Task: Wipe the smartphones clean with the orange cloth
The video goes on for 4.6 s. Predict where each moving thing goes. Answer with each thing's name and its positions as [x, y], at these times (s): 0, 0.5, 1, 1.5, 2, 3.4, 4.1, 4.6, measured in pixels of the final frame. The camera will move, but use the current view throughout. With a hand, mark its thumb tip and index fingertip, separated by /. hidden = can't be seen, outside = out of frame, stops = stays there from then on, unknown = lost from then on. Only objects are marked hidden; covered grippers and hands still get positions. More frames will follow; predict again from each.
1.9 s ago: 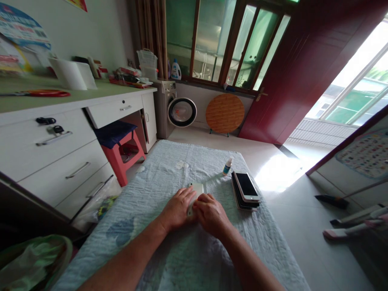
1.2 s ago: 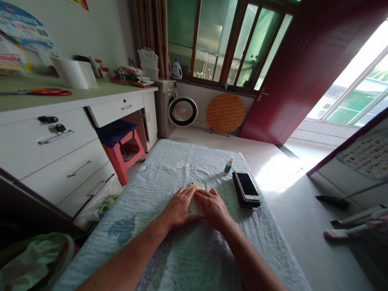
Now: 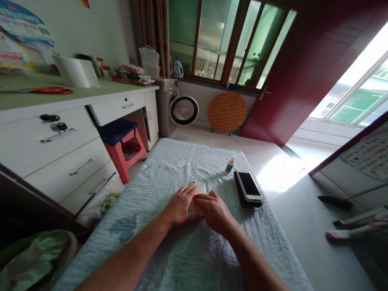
small orange cloth: [195, 197] [201, 187] [202, 191] [199, 200] [205, 188] [203, 184] [195, 182] [203, 181]
right hand: [200, 206]/[195, 209] [204, 196]/[198, 197] [207, 203]/[203, 207] [207, 213]/[203, 218] [207, 190]/[204, 196] [206, 188]/[200, 191] [199, 188]/[193, 191] [206, 186]/[200, 183]

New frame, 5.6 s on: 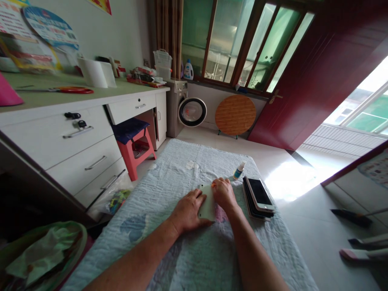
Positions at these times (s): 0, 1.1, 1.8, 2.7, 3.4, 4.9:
small orange cloth: [213, 185] [202, 183] [203, 183] [199, 185] [198, 186] [197, 188]
right hand: [215, 184]/[212, 187] [204, 186]/[199, 185] [205, 185]/[200, 189] [203, 188]/[196, 188] [202, 188]/[196, 191] [204, 192]/[195, 193]

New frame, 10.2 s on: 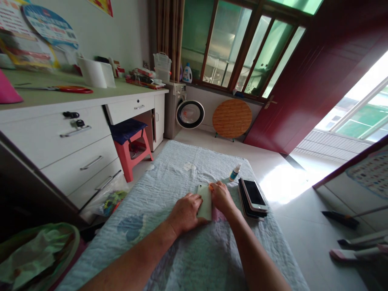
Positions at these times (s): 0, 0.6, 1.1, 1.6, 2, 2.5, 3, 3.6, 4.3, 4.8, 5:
small orange cloth: [211, 188] [213, 196] [213, 200] [213, 194] [211, 197] [212, 211] [213, 193] [211, 194] [209, 200] stops
right hand: [212, 188]/[210, 191] [215, 197]/[213, 202] [216, 200]/[212, 203] [214, 194]/[213, 190] [214, 196]/[212, 198] [216, 207]/[212, 209] [215, 193]/[212, 194] [211, 193]/[209, 198] [208, 194]/[207, 197] stops

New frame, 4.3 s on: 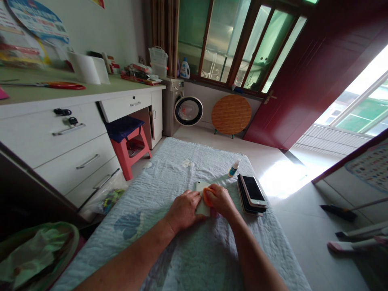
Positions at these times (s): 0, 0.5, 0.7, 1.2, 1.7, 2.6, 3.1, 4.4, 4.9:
small orange cloth: [207, 196] [206, 197] [206, 197] [206, 198] [206, 194] [207, 188] [204, 196] [202, 198] [194, 208]
left hand: [209, 218]/[205, 202] [209, 219]/[206, 200] [210, 219]/[206, 200] [210, 218]/[206, 200] [209, 219]/[206, 198] [205, 218]/[201, 205] [208, 217]/[203, 194] [202, 220]/[201, 198] [197, 222]/[202, 197]
right hand: [207, 191]/[206, 194] [206, 194]/[205, 196] [206, 194]/[206, 196] [206, 193]/[206, 194] [206, 196]/[201, 197] [208, 188]/[205, 187] [203, 199]/[200, 200] [206, 200]/[201, 203] [196, 211]/[194, 212]

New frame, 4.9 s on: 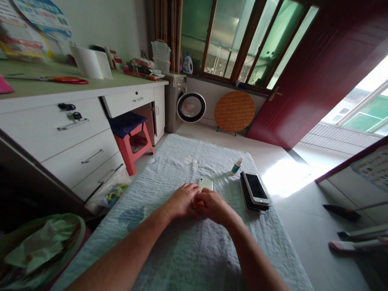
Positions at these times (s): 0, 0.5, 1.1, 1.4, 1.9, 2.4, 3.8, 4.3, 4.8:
small orange cloth: [196, 204] [209, 208] [197, 207] [206, 209] [199, 208] [210, 209] [212, 189] stops
right hand: [199, 207]/[196, 208] [213, 209]/[211, 211] [199, 209]/[196, 206] [209, 209]/[207, 210] [201, 209]/[199, 207] [214, 210]/[212, 211] [210, 189]/[209, 189] stops

